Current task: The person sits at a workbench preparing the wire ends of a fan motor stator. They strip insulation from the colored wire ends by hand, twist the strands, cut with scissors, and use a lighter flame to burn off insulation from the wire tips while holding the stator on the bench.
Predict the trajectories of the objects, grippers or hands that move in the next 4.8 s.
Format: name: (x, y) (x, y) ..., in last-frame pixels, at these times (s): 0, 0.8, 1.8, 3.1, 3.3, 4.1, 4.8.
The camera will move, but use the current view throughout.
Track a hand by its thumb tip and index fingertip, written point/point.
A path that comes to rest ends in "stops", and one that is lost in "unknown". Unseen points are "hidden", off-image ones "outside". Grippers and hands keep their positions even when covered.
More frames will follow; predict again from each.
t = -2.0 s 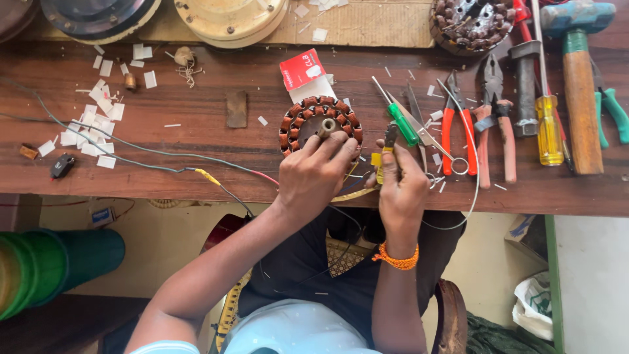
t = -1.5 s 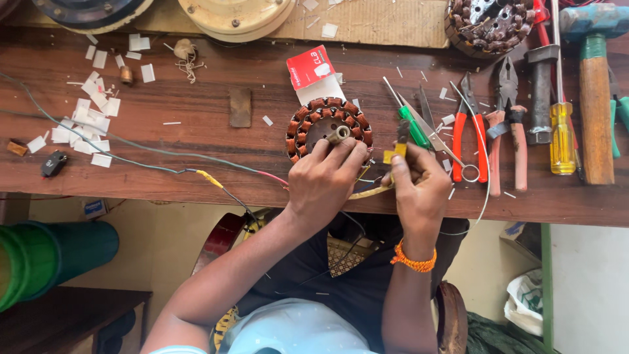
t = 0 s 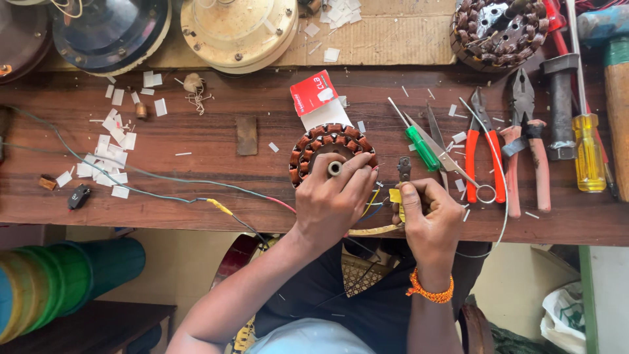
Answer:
yellow-handled heating tool with cable: (404, 187) (394, 187) (396, 184) (390, 183) (390, 183) (389, 182) (395, 180)

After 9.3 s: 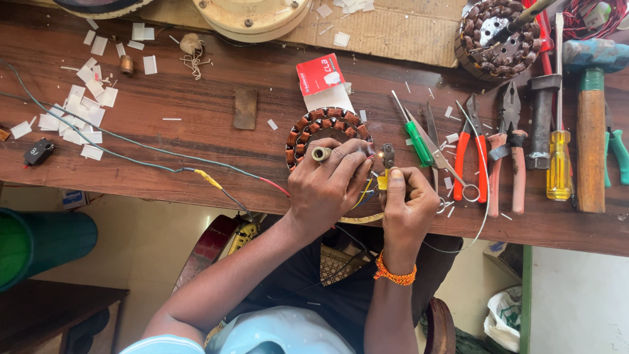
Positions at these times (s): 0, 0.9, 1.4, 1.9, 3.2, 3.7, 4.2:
yellow-handled heating tool with cable: (387, 172) (388, 172) (388, 172) (388, 171) (406, 165) stops
left hand: (368, 162)/(362, 152) (368, 161)/(363, 154) (367, 161)/(362, 153) (368, 160)/(363, 153) (355, 175)/(341, 160) (345, 181)/(346, 170) (334, 178)/(331, 172)
right hand: (396, 169)/(385, 180) (396, 170)/(388, 181) (397, 169)/(386, 180) (397, 170)/(386, 181) (414, 164)/(401, 168) stops

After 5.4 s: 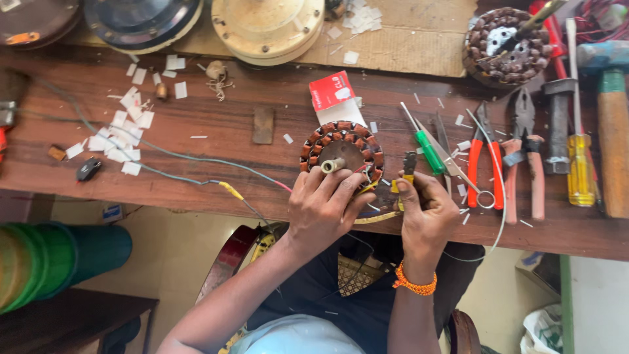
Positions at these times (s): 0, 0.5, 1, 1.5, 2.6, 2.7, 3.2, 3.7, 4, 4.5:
yellow-handled heating tool with cable: (407, 179) (419, 189) (426, 191) (427, 198) (409, 187) (418, 180) (405, 185) (398, 186) stops
left hand: (368, 195)/(358, 175) (357, 198)/(373, 183) (362, 199)/(376, 184) (378, 195)/(376, 183) (377, 180)/(371, 171) (376, 180)/(370, 171) (373, 181)/(367, 173) (370, 183)/(365, 173) stops
right hand: (400, 180)/(405, 172) (413, 189)/(414, 180) (395, 196)/(399, 183) (400, 187)/(406, 189) (414, 185)/(407, 179) (418, 180)/(410, 173) (404, 184)/(403, 178) (399, 185)/(399, 177) stops

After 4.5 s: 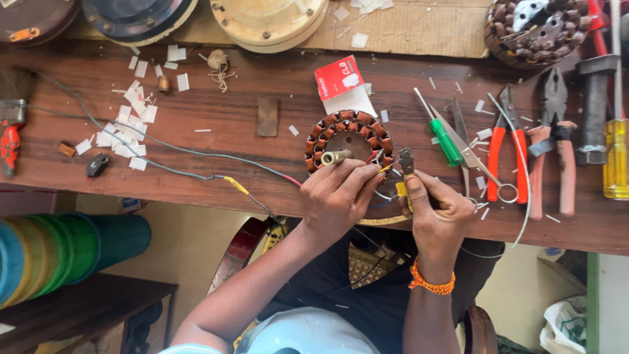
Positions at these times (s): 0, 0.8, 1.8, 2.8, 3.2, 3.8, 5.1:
yellow-handled heating tool with cable: (408, 178) (408, 178) (409, 178) (410, 178) (410, 178) (411, 180) (433, 167)
left hand: (380, 177)/(374, 166) (380, 176)/(374, 167) (382, 176)/(376, 167) (382, 176)/(376, 168) (382, 176)/(376, 167) (384, 176)/(378, 169) (388, 200)/(370, 179)
right hand: (410, 177)/(410, 169) (411, 176)/(411, 169) (411, 176)/(410, 168) (413, 176)/(411, 170) (412, 176)/(410, 170) (414, 177)/(411, 173) (433, 166)/(429, 160)

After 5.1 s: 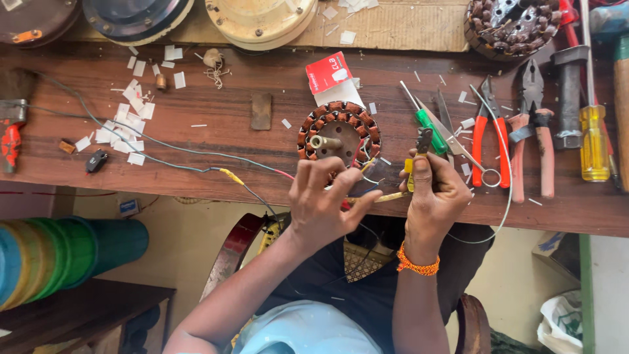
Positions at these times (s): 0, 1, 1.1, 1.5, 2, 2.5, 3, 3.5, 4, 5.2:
yellow-handled heating tool with cable: (419, 158) (415, 168) (418, 167) (415, 176) (410, 179) stops
left hand: (376, 192)/(356, 172) (375, 166)/(368, 159) (376, 169)/(371, 157) (374, 176)/(378, 161) stops
right hand: (418, 157)/(416, 151) (415, 167)/(412, 164) (417, 167)/(415, 162) (415, 177)/(415, 170) (412, 179)/(413, 172) (410, 180)/(411, 173) stops

